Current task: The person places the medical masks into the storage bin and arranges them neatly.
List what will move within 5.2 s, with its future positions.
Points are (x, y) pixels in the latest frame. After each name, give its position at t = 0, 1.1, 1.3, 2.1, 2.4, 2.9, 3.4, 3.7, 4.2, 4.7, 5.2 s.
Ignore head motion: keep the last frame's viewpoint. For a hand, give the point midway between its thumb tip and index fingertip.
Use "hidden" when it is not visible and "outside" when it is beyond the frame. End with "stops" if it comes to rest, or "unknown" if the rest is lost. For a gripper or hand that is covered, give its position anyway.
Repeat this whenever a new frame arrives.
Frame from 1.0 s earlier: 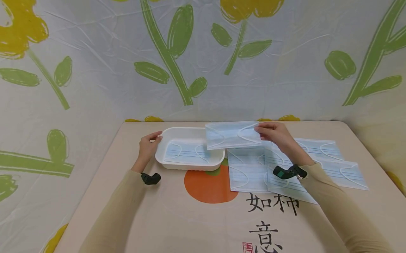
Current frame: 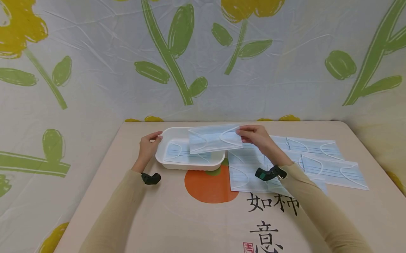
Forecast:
light blue medical mask: (215, 139) (200, 143) (197, 143) (189, 146) (188, 146) (186, 146) (185, 148) stops
right hand: (244, 130) (229, 134) (225, 133) (215, 136) (213, 136) (211, 138) (210, 140) (210, 141) stops

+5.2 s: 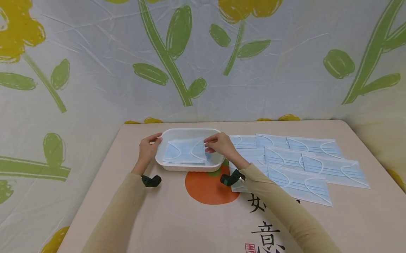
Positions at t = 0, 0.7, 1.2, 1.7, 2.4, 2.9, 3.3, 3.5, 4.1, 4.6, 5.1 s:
right hand: (211, 144) (214, 137) (219, 133) (229, 135) (247, 143) (261, 146) (272, 147) (279, 147) (299, 155) (313, 159) (321, 162)

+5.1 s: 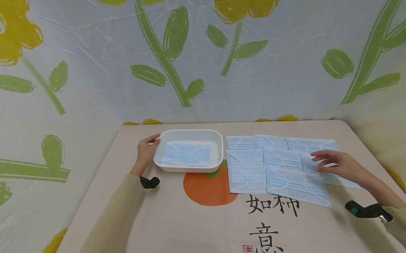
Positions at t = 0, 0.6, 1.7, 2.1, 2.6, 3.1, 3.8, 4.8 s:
light blue medical mask: (297, 186) (297, 186) (297, 186) (297, 186) (296, 184) (296, 184) (303, 182) (295, 168)
right hand: (321, 163) (325, 170) (325, 178) (325, 178) (325, 177) (328, 175) (333, 170) (327, 159)

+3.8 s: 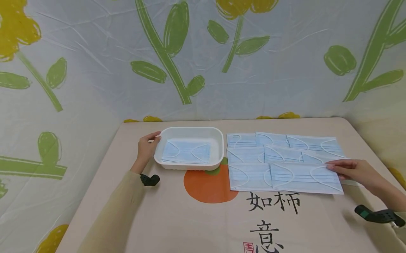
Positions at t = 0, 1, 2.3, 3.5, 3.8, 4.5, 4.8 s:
light blue medical mask: (305, 179) (299, 166) (272, 158) (252, 154) (245, 154) (228, 152) (220, 151)
right hand: (334, 168) (329, 157) (300, 144) (278, 138) (271, 137) (254, 136) (246, 135)

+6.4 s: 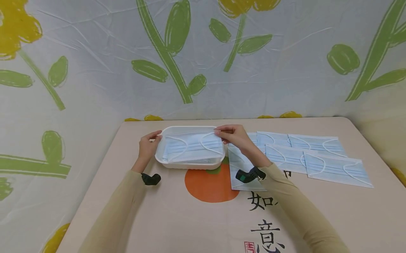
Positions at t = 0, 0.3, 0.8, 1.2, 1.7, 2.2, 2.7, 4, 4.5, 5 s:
light blue medical mask: (195, 147) (193, 145) (189, 144) (187, 144) (186, 145) (184, 147) (183, 148) (187, 151) stops
right hand: (222, 132) (221, 131) (217, 131) (214, 132) (212, 132) (209, 134) (208, 134) (215, 135) (219, 136) (227, 138)

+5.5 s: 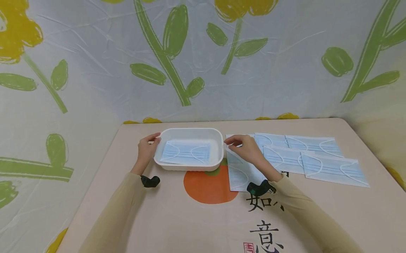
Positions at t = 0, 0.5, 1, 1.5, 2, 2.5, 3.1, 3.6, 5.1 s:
right hand: (234, 144) (245, 147) (256, 152) (264, 156) (274, 159) (281, 161) (283, 165) stops

